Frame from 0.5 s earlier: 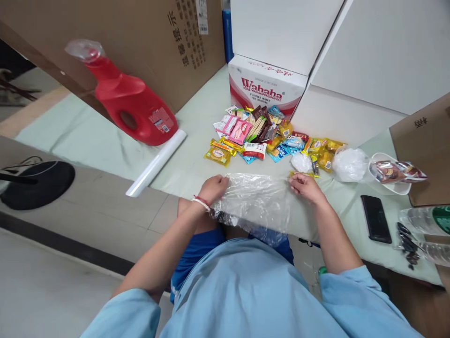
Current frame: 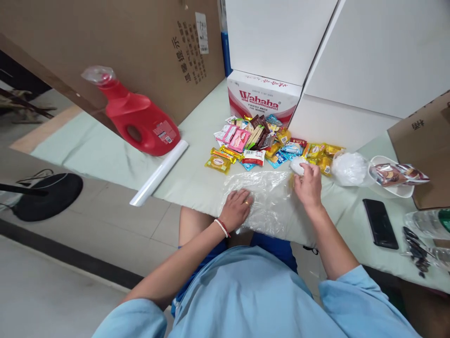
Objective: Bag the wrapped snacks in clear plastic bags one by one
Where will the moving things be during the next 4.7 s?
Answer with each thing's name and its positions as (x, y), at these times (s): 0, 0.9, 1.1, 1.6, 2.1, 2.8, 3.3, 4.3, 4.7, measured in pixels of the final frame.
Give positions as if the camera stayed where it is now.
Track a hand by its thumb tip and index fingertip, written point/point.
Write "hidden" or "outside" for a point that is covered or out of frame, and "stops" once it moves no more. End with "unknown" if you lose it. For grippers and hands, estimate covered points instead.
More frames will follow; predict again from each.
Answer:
clear plastic wrap sheet: (262, 201) (250, 201) (251, 203) (241, 206) stops
red and white snack packet: (253, 158) (253, 158) (251, 157) (250, 191) (241, 198) (241, 198) (241, 198) hidden hidden
light blue snack packet: (292, 149) (292, 149) (292, 149) (292, 149) (290, 148) (264, 194) (254, 193) (259, 194) (253, 194)
left hand: (249, 205)/(253, 199) (242, 196)/(243, 187) (245, 195)/(242, 180) (244, 194)/(244, 180) (243, 193)/(243, 180) (244, 193)/(244, 180) (243, 193)/(243, 180) (234, 193)/(235, 181) (226, 190)/(226, 178)
right hand: (294, 175)/(294, 167) (265, 171)/(261, 159) (259, 163)/(256, 153) (265, 202)/(262, 195) (293, 155)/(292, 148) (263, 189)/(259, 185) (254, 202)/(253, 187) (263, 202)/(256, 184) (255, 205)/(249, 186)

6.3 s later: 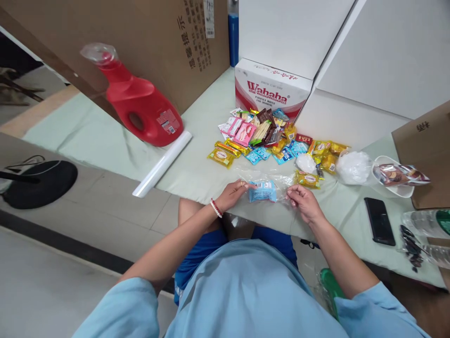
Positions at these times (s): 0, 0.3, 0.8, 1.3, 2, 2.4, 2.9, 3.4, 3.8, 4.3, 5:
clear plastic wrap sheet: (267, 192) (267, 189) (263, 186) (268, 179) (275, 189) (259, 186) (257, 185) (261, 187) (257, 189) (265, 186) (277, 200)
left hand: (249, 185)/(256, 191) (253, 180)/(254, 190) (248, 179)/(238, 188) (259, 192)/(260, 190) (261, 194)/(267, 191) (256, 192)/(262, 191) (250, 190)/(240, 180) (269, 186)/(249, 163) (248, 185)/(242, 181) (264, 190)/(265, 194) (265, 196)/(270, 192)
right hand: (286, 191)/(288, 193) (292, 187)/(290, 184) (264, 193)/(255, 190) (265, 193)/(258, 190) (268, 170)/(267, 172) (263, 193)/(253, 185) (265, 199)/(253, 192) unknown

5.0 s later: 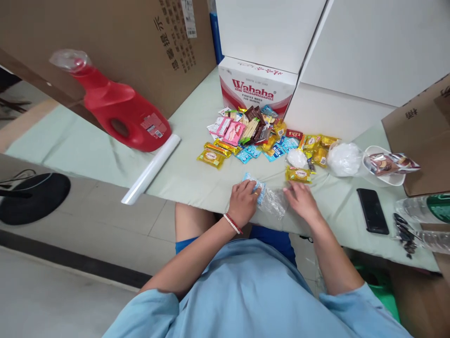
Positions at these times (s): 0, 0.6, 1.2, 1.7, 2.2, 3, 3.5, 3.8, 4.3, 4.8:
clear plastic wrap sheet: (266, 197) (266, 196) (265, 193) (265, 193) (266, 191) (264, 189) (266, 194) (262, 191) (253, 187) (252, 188)
left hand: (257, 195)/(262, 190) (255, 194)/(260, 189) (253, 190)/(260, 187) (262, 197)/(263, 189) (262, 193)/(262, 191) (262, 193)/(263, 190) (262, 189)/(255, 178) (263, 191)/(260, 191) (250, 194)/(255, 185) (249, 187)/(255, 186)
right hand: (284, 191)/(286, 184) (283, 190)/(280, 191) (270, 206)/(270, 203) (279, 198)/(279, 203) (278, 190)/(275, 178) (269, 205)/(263, 204) (274, 200)/(280, 194) (276, 200)/(277, 201) (259, 183)/(259, 187) (259, 186)/(259, 189)

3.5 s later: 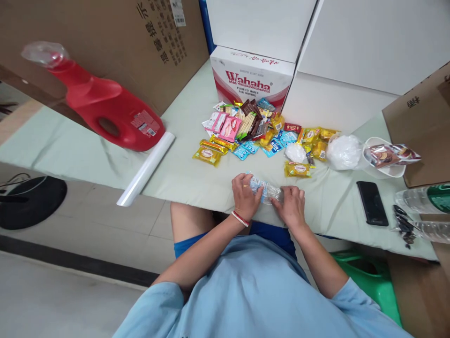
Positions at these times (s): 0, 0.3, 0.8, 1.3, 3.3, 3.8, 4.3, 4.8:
clear plastic wrap sheet: (265, 191) (261, 187) (251, 184) (251, 185) hidden hidden (393, 146) (377, 144)
light blue snack packet: (258, 187) (256, 183) (250, 184) (250, 182) hidden hidden (394, 144) (377, 144)
wrapped bundle of brown and red snacks: (392, 155) (392, 155) (392, 155) (392, 155) (392, 155) (392, 155) (387, 141) (376, 136)
left hand: (261, 186)/(253, 175) (261, 187)/(259, 188) (248, 192)/(253, 182) (247, 184)/(253, 183) (236, 195)/(241, 188) stops
right hand: (273, 196)/(279, 190) (275, 196)/(276, 197) (257, 180)/(257, 184) (258, 183)/(258, 185) unknown

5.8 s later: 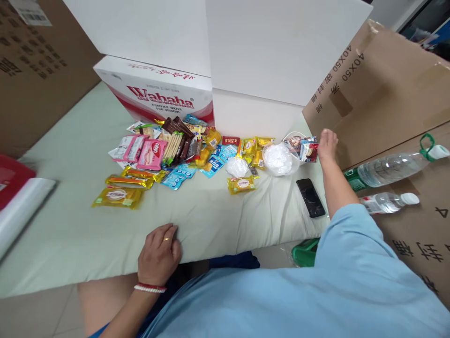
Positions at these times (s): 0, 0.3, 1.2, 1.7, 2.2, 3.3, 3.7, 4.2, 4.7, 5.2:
crumpled clear plastic bag: hidden hidden hidden (234, 168) (235, 168) (196, 220) (202, 229) (211, 220) (201, 224) (206, 231)
left hand: (174, 237)/(179, 227) (173, 239)/(180, 225) (174, 240)/(181, 226) (173, 241)/(181, 229) (174, 241)/(182, 232) (200, 225)/(199, 224) (196, 235)/(199, 222) (186, 231)/(188, 232) (188, 232)/(191, 236) (179, 240)/(186, 241)
right hand: (327, 134)/(322, 132) (305, 150)/(307, 144) (269, 166)/(265, 167) (242, 164)/(240, 165) (240, 165)/(238, 165) (221, 213)/(226, 211) (204, 229)/(213, 226) (214, 225)/(221, 222) (212, 230)/(217, 230) (217, 215)/(225, 216)

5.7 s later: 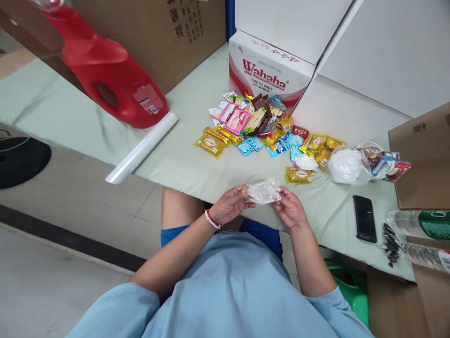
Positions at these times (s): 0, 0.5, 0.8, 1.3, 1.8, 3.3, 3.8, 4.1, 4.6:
crumpled clear plastic bag: (263, 192) (264, 201) (259, 196) (266, 191) (267, 181) (259, 177) (262, 172) (265, 173) (253, 183)
left hand: (248, 192)/(248, 195) (260, 197)/(256, 199) (254, 186)/(248, 192) (261, 203)/(254, 186) (239, 174)/(241, 181) (252, 175)/(248, 176) (244, 171)/(243, 176) (242, 171)/(239, 176) (231, 164)/(225, 170)
right hand: (276, 194)/(277, 191) (277, 189)/(276, 186) (271, 192)/(272, 193) (282, 191)/(283, 196) (301, 186)/(287, 182) (269, 187)/(267, 189) (281, 179)/(273, 187) (268, 181)/(267, 190) (283, 185)/(282, 194)

